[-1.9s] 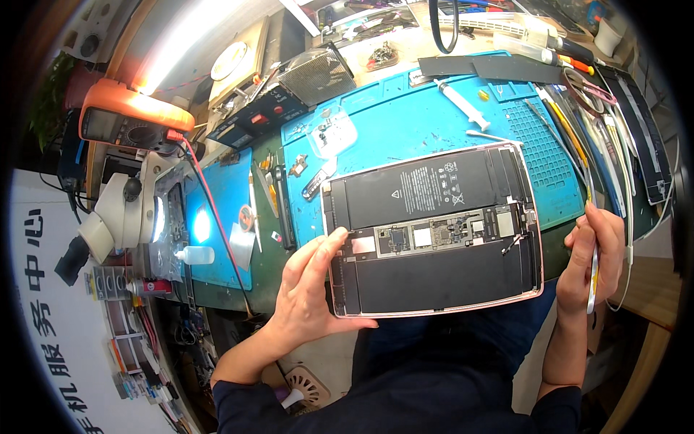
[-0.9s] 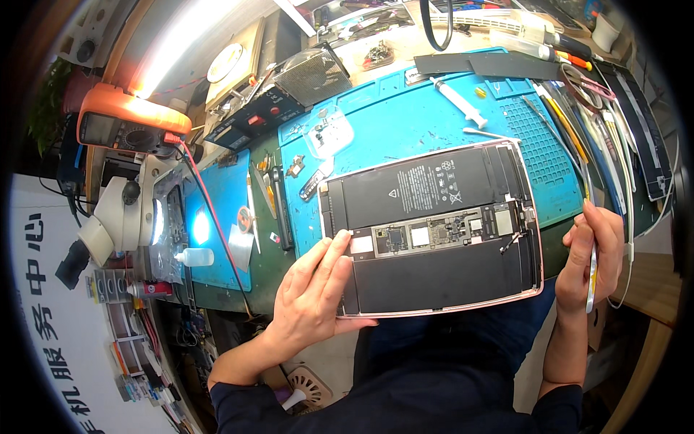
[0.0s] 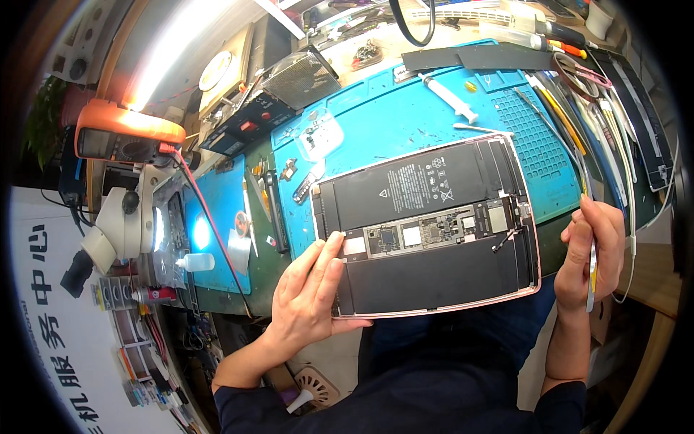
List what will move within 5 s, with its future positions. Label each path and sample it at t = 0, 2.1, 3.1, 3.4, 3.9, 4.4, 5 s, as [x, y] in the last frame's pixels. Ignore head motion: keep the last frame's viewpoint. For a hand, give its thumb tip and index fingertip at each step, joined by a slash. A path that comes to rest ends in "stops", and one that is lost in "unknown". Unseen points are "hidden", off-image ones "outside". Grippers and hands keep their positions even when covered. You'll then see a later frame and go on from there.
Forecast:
metal tweezers with yellow band: [593, 247] [593, 247] [587, 237] [587, 238] [583, 235] [578, 227] [578, 202]
left hand: [374, 319]/[340, 243] [374, 318]/[321, 238] [371, 310]/[337, 236] [368, 310]/[344, 233] [371, 307]/[334, 234] stops
right hand: [580, 218]/[581, 196] [582, 219]/[583, 195] [573, 210]/[575, 194] [573, 211]/[574, 195] [567, 208]/[570, 193] [562, 203]/[565, 188] [563, 197]/[566, 163]

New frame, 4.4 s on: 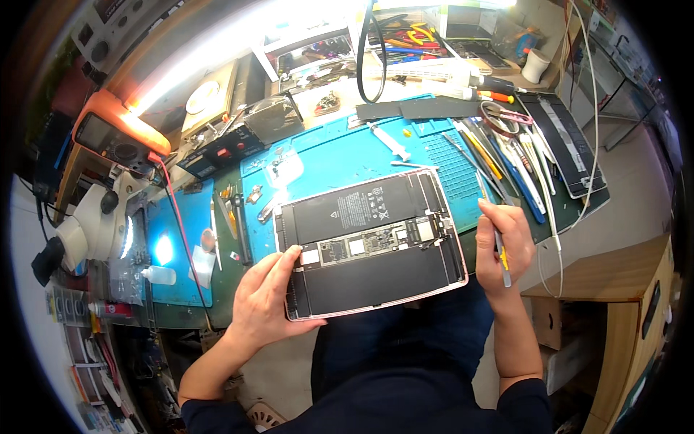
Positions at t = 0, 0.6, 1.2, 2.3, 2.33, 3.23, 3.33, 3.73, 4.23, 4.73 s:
metal tweezers with yellow band: [496, 231] [495, 213] [464, 235] [471, 239] [468, 230] [451, 249] [448, 248] [441, 248] [441, 249] [453, 271]
left hand: [324, 317]/[294, 248] [328, 319]/[296, 249] [312, 311]/[286, 276] [403, 315]/[393, 256] [403, 314]/[394, 256] [391, 297]/[384, 259] [390, 298]/[385, 258] [394, 305]/[392, 255] [404, 313]/[396, 249] [398, 327]/[393, 252]
right hand: [481, 216]/[481, 203] [481, 211]/[482, 185] [444, 251]/[437, 237] [453, 247]/[448, 215] [457, 245]/[453, 214] [442, 258]/[425, 242] [440, 258]/[423, 243] [440, 264]/[416, 247] [431, 261]/[417, 241] [424, 281]/[424, 258]

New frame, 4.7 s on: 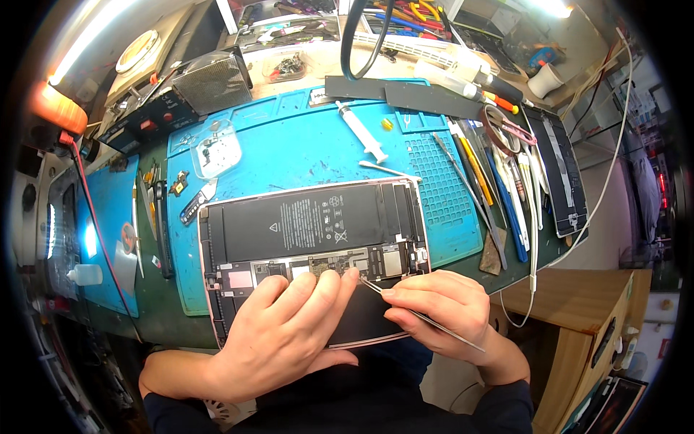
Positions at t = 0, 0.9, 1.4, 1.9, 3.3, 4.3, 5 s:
metal tweezers with yellow band: [421, 314] [418, 317] [417, 319] [416, 320] [412, 323] stops
left hand: [347, 359]/[348, 277] [342, 360]/[347, 283] [340, 362]/[345, 284] [340, 361]/[345, 285] [334, 358]/[341, 284] stops

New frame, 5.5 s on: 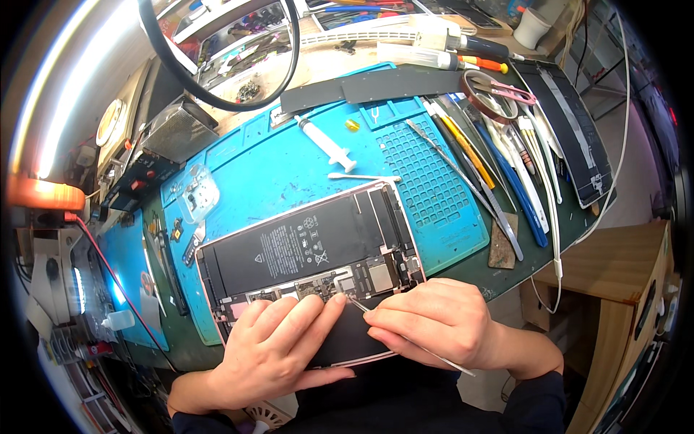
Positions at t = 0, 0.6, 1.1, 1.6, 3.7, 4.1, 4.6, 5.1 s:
metal tweezers with yellow band: [412, 340] [409, 338] [412, 336] [415, 334] [413, 336] [413, 334] [412, 335] [467, 299]
left hand: [343, 371]/[335, 302] [345, 366]/[336, 300] [346, 364]/[338, 299] [345, 363]/[338, 297] [346, 366]/[343, 296] [344, 365]/[343, 295] [348, 366]/[343, 299] [345, 364]/[349, 301]

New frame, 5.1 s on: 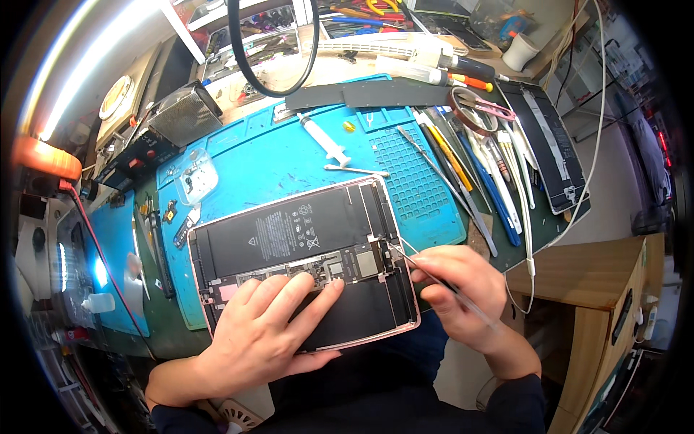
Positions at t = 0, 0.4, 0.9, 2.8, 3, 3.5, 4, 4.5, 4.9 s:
opened tablet with exposed battery and logic board: [304, 268] [300, 268] [300, 268] [319, 282] [315, 284] [289, 271] [308, 265] [298, 278] [313, 262]
metal tweezers with yellow band: [447, 285] [421, 291] [420, 293] [449, 358] [447, 357] [413, 367] [436, 189] [374, 193] [458, 365]
left hand: [328, 353]/[336, 288] [347, 354]/[350, 289] [350, 344]/[364, 282] [273, 333]/[291, 310] [299, 361]/[314, 351] [281, 350]/[283, 341] [301, 355]/[302, 349] [284, 361]/[280, 355] [325, 361]/[311, 341]
right hand: [413, 297]/[415, 261] [387, 324]/[384, 276] [388, 318]/[384, 273] [417, 370]/[414, 348] [412, 356]/[417, 338] [384, 363]/[385, 351] [421, 191]/[414, 169] [370, 171]/[370, 162] [414, 341]/[384, 298]

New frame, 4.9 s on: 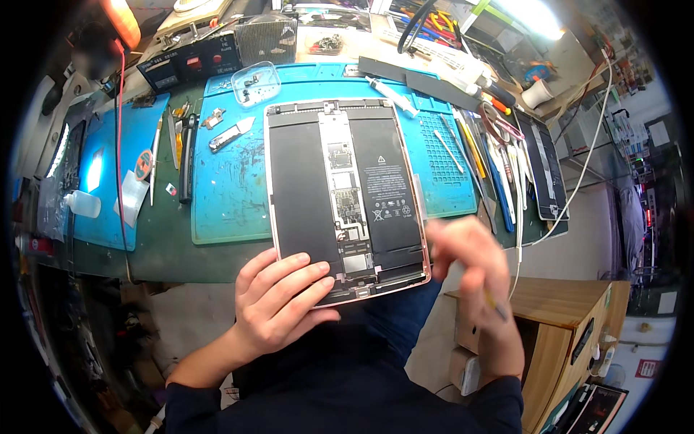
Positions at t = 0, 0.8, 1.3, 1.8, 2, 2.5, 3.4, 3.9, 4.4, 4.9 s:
metal tweezers with yellow band: [485, 291] [404, 323] [401, 322] [396, 325] [395, 325] [392, 325] [393, 325] [391, 326] [393, 329] [402, 325]
left hand: [332, 306]/[327, 279] [343, 316]/[330, 281] [340, 312]/[331, 280] stops
right hand: [450, 267]/[425, 228] [372, 319]/[377, 304] [371, 317]/[373, 302] [375, 320]/[372, 305] [374, 320]/[371, 306] [371, 318]/[370, 307] [372, 319]/[370, 306] [368, 319]/[363, 307] [368, 324]/[368, 311] [369, 349]/[365, 316]

